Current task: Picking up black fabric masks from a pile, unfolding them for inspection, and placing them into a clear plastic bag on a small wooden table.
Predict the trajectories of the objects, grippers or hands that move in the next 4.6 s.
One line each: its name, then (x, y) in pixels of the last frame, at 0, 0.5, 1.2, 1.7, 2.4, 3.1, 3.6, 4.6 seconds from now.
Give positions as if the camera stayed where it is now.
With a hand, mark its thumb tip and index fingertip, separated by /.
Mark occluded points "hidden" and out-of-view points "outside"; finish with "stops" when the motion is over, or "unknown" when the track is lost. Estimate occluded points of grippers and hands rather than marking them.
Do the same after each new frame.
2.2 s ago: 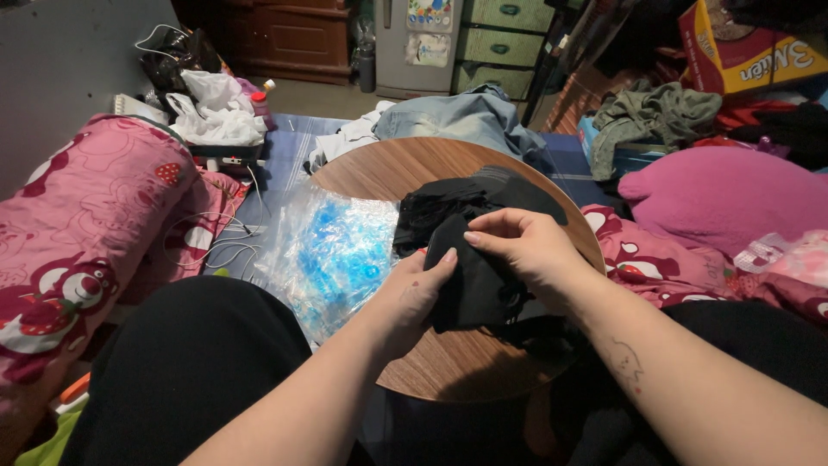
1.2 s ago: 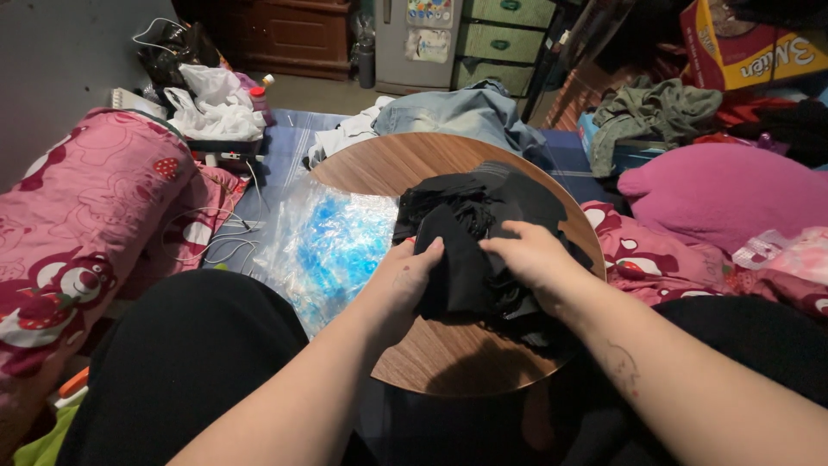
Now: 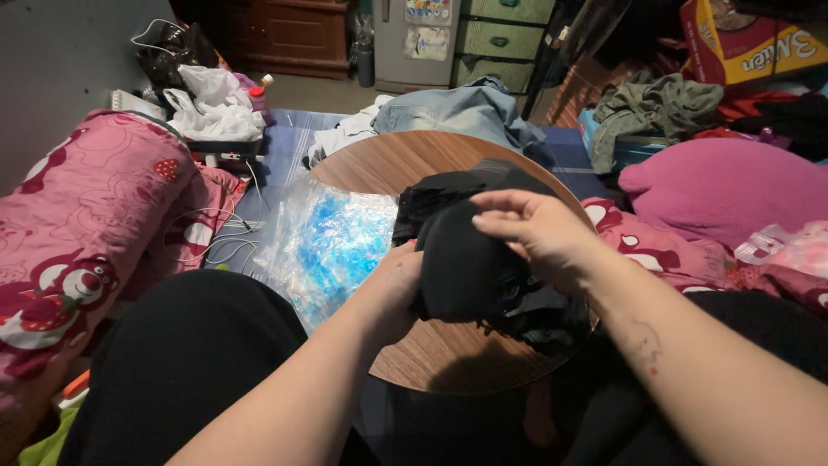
stack of black fabric masks: (446, 272) (457, 275) (466, 270) (449, 261) (450, 263) (444, 261) (447, 270) (465, 272)
black fabric mask: hidden hidden hidden hidden (510, 244) (546, 137) (474, 251) hidden
left hand: (464, 248)/(457, 255) (456, 200)/(451, 248) (467, 237)/(465, 256) (447, 225)/(438, 240) (452, 228)/(449, 239) (441, 227)/(431, 238) (462, 250)/(451, 252) (473, 236)/(466, 254)
right hand: (469, 225)/(471, 199) (465, 234)/(471, 213) (460, 236)/(467, 227) (514, 241)/(537, 230) (498, 226)/(510, 213) (555, 176)/(573, 167) (489, 211)/(488, 186) (464, 239)/(467, 216)

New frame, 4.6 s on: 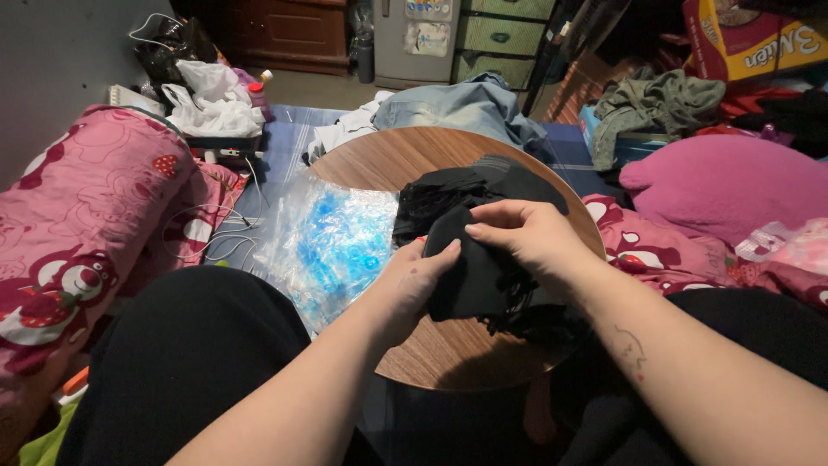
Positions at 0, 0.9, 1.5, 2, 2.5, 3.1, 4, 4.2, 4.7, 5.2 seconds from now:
stack of black fabric masks: (466, 269) (458, 261) (460, 264) (453, 263) (453, 265) (453, 270) (466, 268) (465, 265) (444, 252) (444, 254)
black fabric mask: hidden hidden (513, 241) (528, 210) (537, 161) (471, 262) hidden hidden hidden hidden
left hand: (474, 232)/(466, 250) (457, 227)/(452, 242) (459, 229)/(457, 244) (455, 231)/(454, 245) (452, 234)/(450, 249) (465, 229)/(464, 244) (472, 231)/(461, 247) (472, 226)/(465, 247) (422, 208)/(426, 227) (428, 208)/(425, 228)
right hand: (465, 235)/(468, 213) (489, 251)/(540, 225) (493, 236)/(508, 217) (521, 203)/(541, 199) (573, 154)/(602, 173) (461, 236)/(465, 209) (461, 240)/(477, 220) (455, 233)/(470, 224) (500, 215)/(523, 216) (495, 229)/(523, 220)

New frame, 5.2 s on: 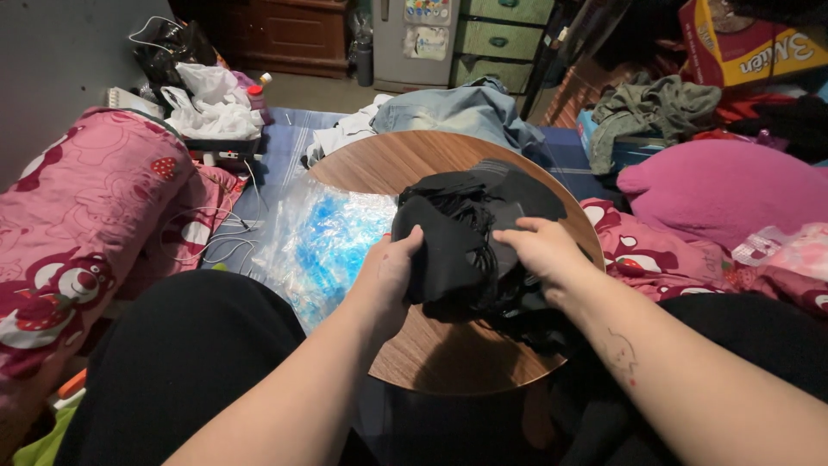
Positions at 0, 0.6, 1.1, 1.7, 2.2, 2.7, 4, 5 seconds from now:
stack of black fabric masks: (444, 258) (442, 258) (440, 260) (449, 273) (461, 272) (466, 272) (451, 262) (447, 264)
black fabric mask: (510, 236) (516, 248) (491, 179) (470, 260) (472, 267) hidden hidden hidden
black fabric mask: hidden hidden hidden hidden hidden hidden (513, 258) (541, 164)
left hand: (427, 211)/(424, 232) (426, 215)/(422, 233) (433, 216)/(425, 233) (467, 245)/(469, 247) (469, 193)/(458, 239) (485, 232)/(469, 251) (437, 231)/(429, 240) (443, 230)/(435, 240)
right hand: (494, 233)/(522, 223) (500, 234)/(508, 225) (520, 176)/(560, 144) (469, 236)/(471, 212) (462, 236)/(470, 212) (462, 239)/(473, 222) (484, 254)/(512, 230) (567, 163)/(594, 153)

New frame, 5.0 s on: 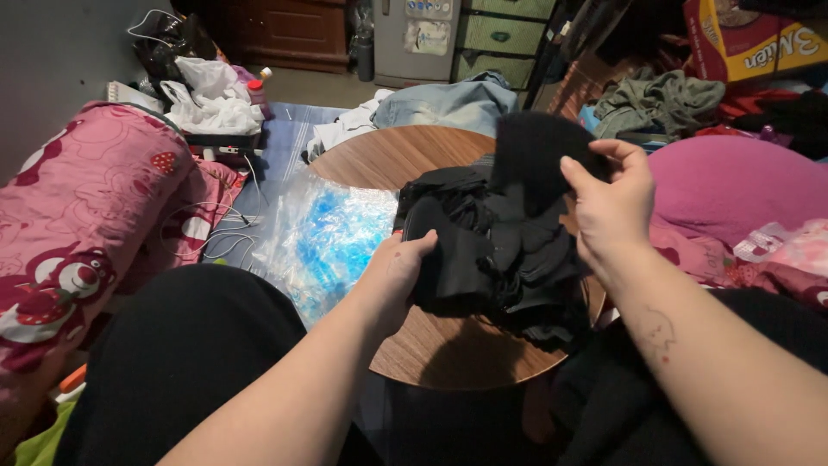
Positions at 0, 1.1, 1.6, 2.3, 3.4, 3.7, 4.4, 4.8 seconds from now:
stack of black fabric masks: (449, 259) (461, 267) (467, 269) (457, 262) (450, 262) (450, 262) (450, 267) (457, 268)
black fabric mask: (543, 158) (470, 259) hidden hidden hidden hidden hidden hidden
black fabric mask: hidden hidden hidden (520, 246) (517, 215) (544, 169) (477, 259) (471, 259)
left hand: (445, 224)/(437, 235) (436, 194)/(466, 236) (486, 213)/(479, 243) (455, 224)/(448, 239) (449, 228)/(436, 241) (448, 228)/(437, 243) (460, 202)/(472, 248) (462, 199)/(471, 247)
right hand: (570, 158)/(597, 147) (462, 236)/(471, 206) (463, 238)/(470, 215) (500, 234)/(523, 226) (514, 211)/(530, 204) (575, 168)/(593, 166) (468, 225)/(469, 199) (470, 223)/(476, 209)

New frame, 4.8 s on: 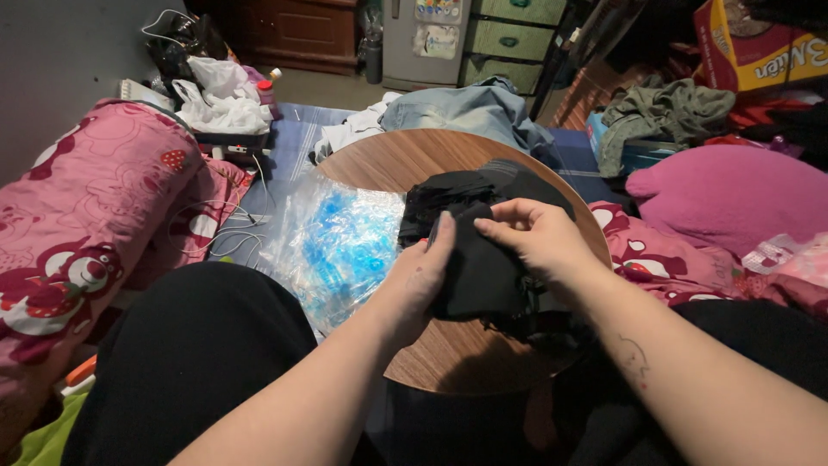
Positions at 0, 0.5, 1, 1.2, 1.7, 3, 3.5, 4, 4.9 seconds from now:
stack of black fabric masks: (466, 272) (475, 266) (475, 267) (476, 269) (471, 267) (494, 259) (490, 266) (494, 271) (478, 264)
left hand: (473, 202)/(479, 250) (512, 233)/(479, 246) (509, 242)/(481, 255) (504, 241)/(480, 257) (492, 239)/(476, 252) (502, 256)/(456, 210) (483, 242)/(465, 187) (489, 239)/(474, 194) (484, 225)/(475, 244)
right hand: (478, 227)/(484, 212) (474, 225)/(483, 216) (470, 225)/(481, 214) (470, 223)/(479, 207) (475, 224)/(473, 210) (499, 219)/(509, 218) (496, 226)/(490, 231) (481, 231)/(474, 244) (476, 229)/(481, 211)

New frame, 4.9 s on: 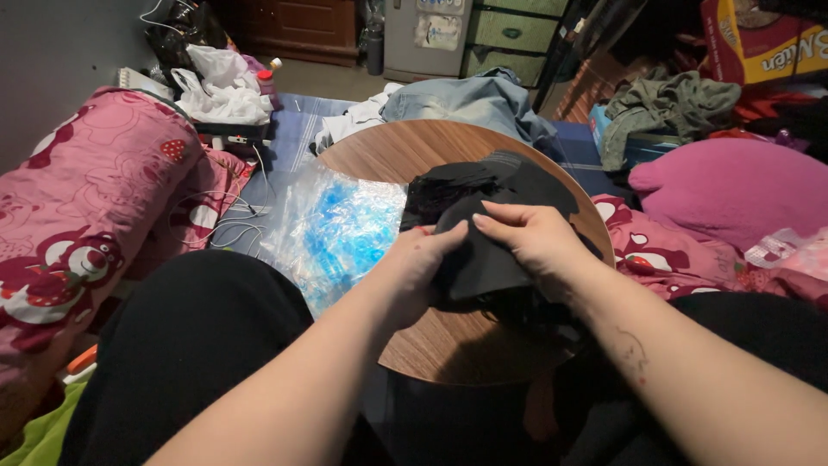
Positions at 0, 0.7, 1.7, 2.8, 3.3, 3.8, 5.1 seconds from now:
stack of black fabric masks: (479, 255) (472, 250) (459, 253) (456, 254) (459, 254) (462, 263) (480, 261)
black fabric mask: hidden hidden hidden (527, 203) (520, 169) (489, 249) hidden
left hand: (485, 215)/(476, 235) (476, 217)/(467, 235) (458, 220)/(446, 238) (454, 221)/(443, 237) (464, 220)/(454, 236) (488, 213)/(487, 238) (481, 210)/(475, 233)
right hand: (476, 220)/(482, 202) (506, 210)/(523, 204) (461, 234)/(494, 226) (543, 193)/(557, 181) (547, 146)/(555, 128) (472, 223)/(482, 189) (469, 221)/(483, 212)

